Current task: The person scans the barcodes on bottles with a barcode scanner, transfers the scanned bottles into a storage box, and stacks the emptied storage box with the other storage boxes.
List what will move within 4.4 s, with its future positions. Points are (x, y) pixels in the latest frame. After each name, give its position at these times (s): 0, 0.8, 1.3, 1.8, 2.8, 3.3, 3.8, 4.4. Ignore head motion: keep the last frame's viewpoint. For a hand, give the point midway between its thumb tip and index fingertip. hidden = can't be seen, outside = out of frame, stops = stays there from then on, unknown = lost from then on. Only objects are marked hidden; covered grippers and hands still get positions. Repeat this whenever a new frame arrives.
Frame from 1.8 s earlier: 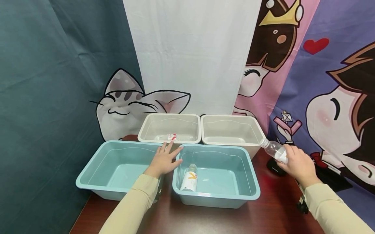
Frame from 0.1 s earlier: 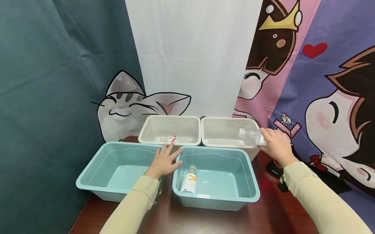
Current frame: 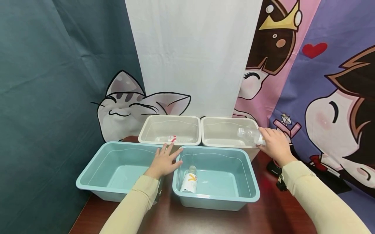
clear plastic bottle with white label: (253, 136) (238, 132) (232, 133) (228, 142) stops
right hand: (259, 138) (242, 134) (236, 135) (236, 134) (223, 138) (216, 143) (208, 152) (201, 162)

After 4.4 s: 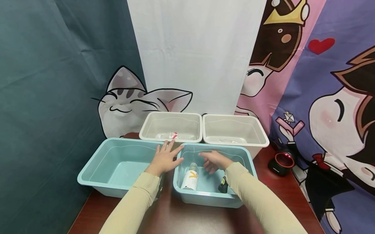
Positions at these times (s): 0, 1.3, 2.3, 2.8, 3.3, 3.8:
plastic bottle with white and yellow label: (190, 177) (190, 177) (194, 175) (194, 173) (198, 171) (203, 169)
right hand: (202, 159) (191, 173) (190, 170) (191, 166) (194, 162) (198, 159)

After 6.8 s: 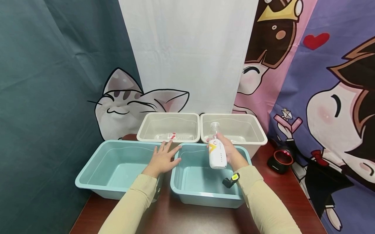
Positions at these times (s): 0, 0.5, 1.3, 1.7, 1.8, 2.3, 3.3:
plastic bottle with white and yellow label: (217, 148) (218, 148) (220, 147) (219, 148) (220, 148) (225, 144) (250, 134)
right hand: (212, 135) (216, 134) (219, 131) (219, 131) (219, 130) (225, 127) (251, 118)

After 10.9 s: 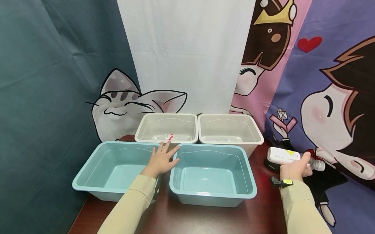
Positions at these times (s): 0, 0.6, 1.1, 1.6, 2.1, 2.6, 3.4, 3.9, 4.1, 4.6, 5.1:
plastic bottle with white and yellow label: (293, 159) (289, 150) (285, 142) (281, 135) (276, 129) (268, 122) (259, 117) (257, 118) (256, 119) (250, 121) (245, 124)
right hand: (310, 157) (306, 148) (301, 140) (297, 130) (291, 123) (283, 116) (266, 108) (263, 109) (261, 111) (250, 114) (241, 119)

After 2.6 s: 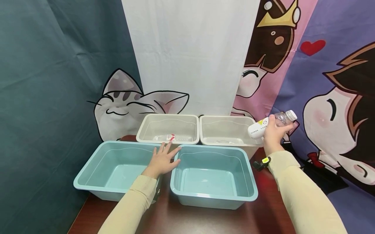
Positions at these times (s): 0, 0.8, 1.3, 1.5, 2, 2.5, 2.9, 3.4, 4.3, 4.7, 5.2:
plastic bottle with white and yellow label: (270, 124) (261, 119) (259, 120) (258, 121) (252, 123) (247, 126) (242, 128) (242, 131) (232, 139) stops
right hand: (286, 118) (269, 111) (265, 111) (263, 113) (252, 116) (243, 121) (236, 125) (229, 131) (228, 129) (232, 126) (238, 122)

